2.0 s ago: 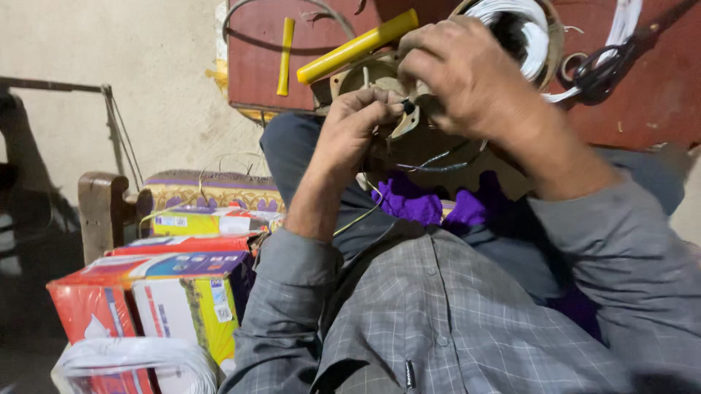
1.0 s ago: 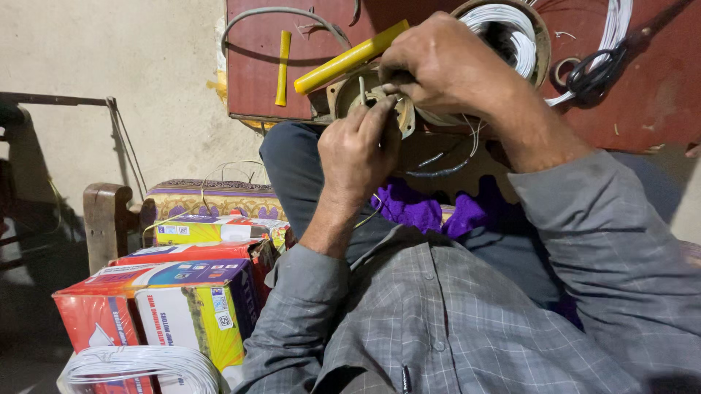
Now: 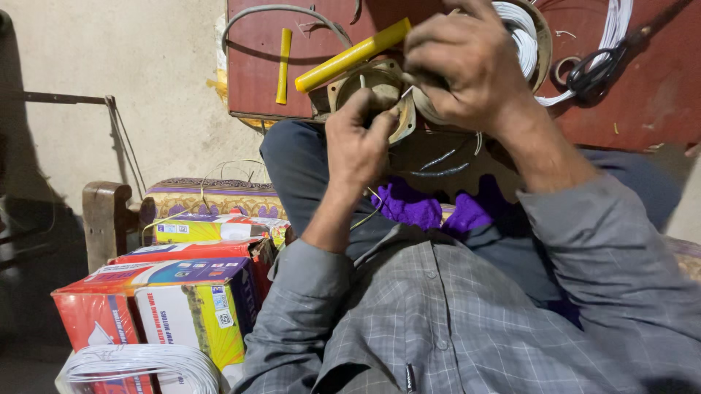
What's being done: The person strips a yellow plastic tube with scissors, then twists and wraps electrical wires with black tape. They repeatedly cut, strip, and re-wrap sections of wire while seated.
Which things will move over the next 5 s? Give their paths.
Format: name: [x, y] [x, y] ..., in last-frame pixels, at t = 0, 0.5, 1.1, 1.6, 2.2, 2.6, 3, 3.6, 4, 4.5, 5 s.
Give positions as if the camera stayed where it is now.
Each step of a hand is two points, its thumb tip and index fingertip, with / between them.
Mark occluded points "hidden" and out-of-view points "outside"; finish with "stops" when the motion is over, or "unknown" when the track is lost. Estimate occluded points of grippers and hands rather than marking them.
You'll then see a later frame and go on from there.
thin wire with black taped splice: [394, 105] [390, 104] [398, 105] [393, 100] [402, 101] [399, 100] [394, 104] [384, 112] [380, 111] [390, 100] [390, 103]
left hand: [389, 112]/[387, 107] [393, 114]/[390, 98] [388, 105]/[392, 106] [399, 119]/[393, 102] [401, 105]/[403, 108] [399, 103]/[388, 85] [402, 126]/[404, 107] [371, 99]/[370, 100] [386, 124]/[369, 87] [384, 115]/[389, 97] [397, 121]/[396, 107]
right hand: [414, 80]/[421, 70] [415, 85]/[398, 70] [416, 113]/[410, 99] [402, 75]/[403, 61] [427, 104]/[408, 88] [418, 94]/[408, 81] [411, 93]/[408, 80] [414, 113]/[403, 88] [411, 111]/[398, 92] [402, 102]/[397, 88] [400, 100]/[397, 89]

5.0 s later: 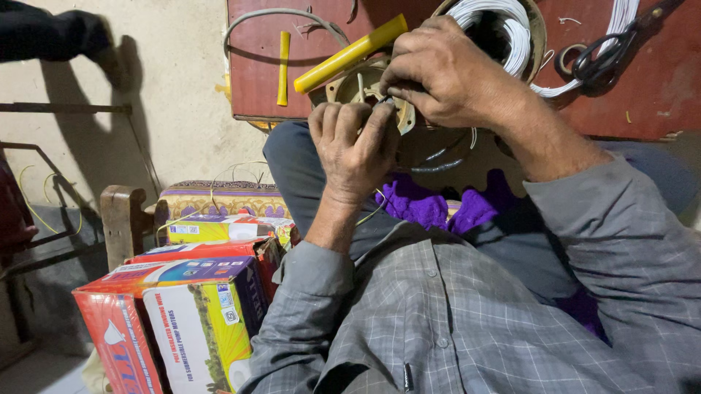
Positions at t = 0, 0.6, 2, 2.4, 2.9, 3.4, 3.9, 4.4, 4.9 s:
thin wire with black taped splice: [386, 100] [378, 104] [379, 94] [376, 99] [372, 105] [372, 110] [378, 103] [371, 108] [376, 99]
left hand: [393, 118]/[391, 103] [361, 92]/[366, 97] [389, 111]/[381, 97] [394, 126]/[384, 112] [354, 93]/[357, 101] [364, 104]/[368, 103] [373, 111]/[369, 104] [375, 124]/[386, 105] [376, 114]/[374, 102]
right hand: [396, 97]/[393, 86] [400, 106]/[392, 85] [394, 100]/[389, 88] [391, 98]/[388, 84] [392, 114]/[384, 88] [388, 112]/[384, 92] [392, 107]/[390, 93] [386, 103]/[385, 90] [383, 101]/[379, 84]

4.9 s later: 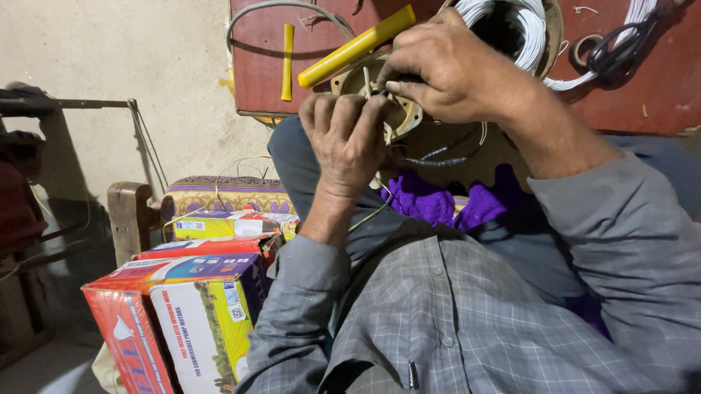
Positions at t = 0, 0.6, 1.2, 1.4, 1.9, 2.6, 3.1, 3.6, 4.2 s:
black electrical tape roll: [589, 51] [589, 51] [589, 51] [589, 51] [584, 49] [579, 48] [563, 86] [428, 193] [423, 218]
thin wire with black taped splice: [383, 95] [385, 103] [385, 112] [390, 107] [386, 104] [387, 110] stops
left hand: [382, 110]/[381, 97] [383, 102]/[394, 114] [389, 130]/[397, 113] [385, 109]/[398, 120] [345, 117]/[366, 109] [335, 151]/[348, 143] [355, 174]/[364, 169] [411, 216]/[407, 170] [398, 235]/[395, 217]
right hand: [390, 96]/[386, 79] [399, 102]/[395, 84] [409, 105]/[401, 92] [411, 105]/[403, 92] outside [549, 58]/[570, 51] [565, 109]/[576, 92] [432, 220]/[424, 195] [428, 243]/[424, 224]

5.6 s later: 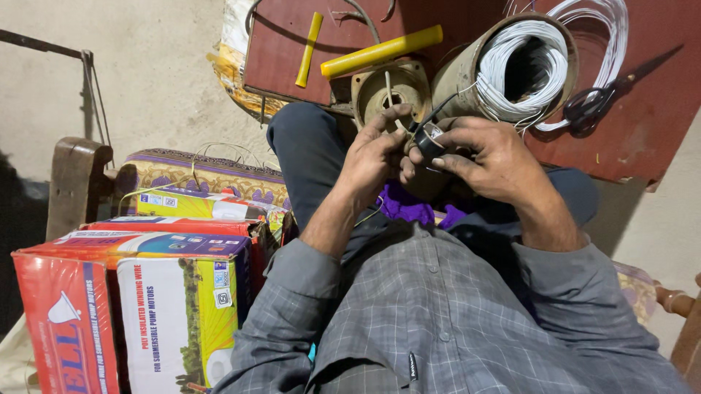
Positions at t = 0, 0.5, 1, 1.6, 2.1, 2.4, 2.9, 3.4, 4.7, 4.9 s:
black electrical tape roll: [429, 141] [431, 146] [431, 156] [397, 123] [436, 139] [440, 147] [427, 142] [431, 140] [436, 146] [437, 147]
left hand: [398, 131]/[408, 110] [406, 126]/[420, 124] [404, 131]/[417, 131] [406, 150]/[410, 152] [416, 140]/[416, 160] [415, 137]/[417, 151] [413, 145]/[417, 133] [413, 142]/[409, 135] [415, 147]/[416, 135] [413, 144]/[414, 139]
right hand: [439, 163]/[434, 142] [439, 170]/[436, 147] [443, 180]/[440, 156] [406, 134]/[441, 115] [431, 113]/[412, 118] [436, 137]/[421, 127] [448, 153]/[434, 139] [426, 112]/[412, 110] [415, 106]/[408, 109] [437, 131]/[422, 128]

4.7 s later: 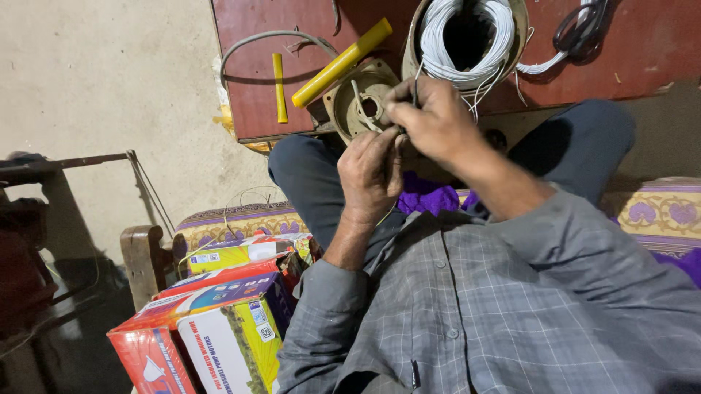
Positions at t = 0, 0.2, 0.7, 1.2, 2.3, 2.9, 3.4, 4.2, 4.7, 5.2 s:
black electrical tape roll: [422, 132] [423, 133] [425, 133] [394, 109] [401, 119] [415, 122] [419, 126] [411, 121] [419, 122] [382, 100]
thin wire with black taped splice: [415, 96] [413, 107] [417, 106] [416, 98] [407, 94] [398, 106] [409, 102] [395, 107] [401, 103] [400, 109]
left hand: [400, 142]/[396, 130] [399, 138]/[401, 132] [398, 140]/[394, 122] [396, 144]/[394, 128] [391, 133]/[384, 122] [388, 128]/[387, 123] [390, 123]/[385, 113] [385, 128]/[383, 124] [388, 123]/[384, 111] [394, 132]/[389, 120]
right hand: [389, 102]/[386, 106] [418, 118]/[403, 120] [422, 115]/[421, 134] [387, 108]/[399, 85] [424, 127]/[409, 121] [419, 108]/[403, 114] [416, 112]/[406, 120] [408, 100]/[388, 107] [412, 101]/[405, 112] [402, 88]/[400, 97]

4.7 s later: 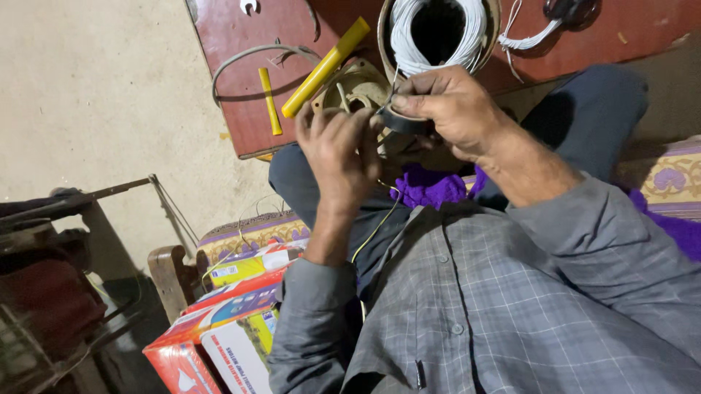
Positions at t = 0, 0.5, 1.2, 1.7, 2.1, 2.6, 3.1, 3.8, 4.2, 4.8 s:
black electrical tape roll: [407, 117] [368, 101] [391, 118] [395, 116] [360, 92] [382, 111] [392, 105] [391, 107] [390, 108] [362, 80]
thin wire with black taped splice: [387, 102] [386, 108] [374, 108] [376, 103] [380, 110] [364, 98] [370, 97] [376, 98] [373, 93] [370, 97]
left hand: [375, 123]/[370, 112] [384, 131]/[377, 120] [363, 120]/[374, 133] [362, 124]/[358, 111] [375, 123]/[369, 112] [356, 109]/[364, 118] [359, 112]/[355, 99] [377, 114]/[372, 110] [364, 101]/[370, 120] [361, 107]/[356, 89]
right hand: [397, 98]/[392, 110] [385, 86]/[387, 94] [386, 106]/[366, 104] [390, 96]/[381, 106] [381, 93]/[373, 97] [379, 91]/[361, 94] [389, 85]/[376, 98] [362, 75]/[353, 79] [386, 93]/[368, 93] [403, 65]/[384, 84]

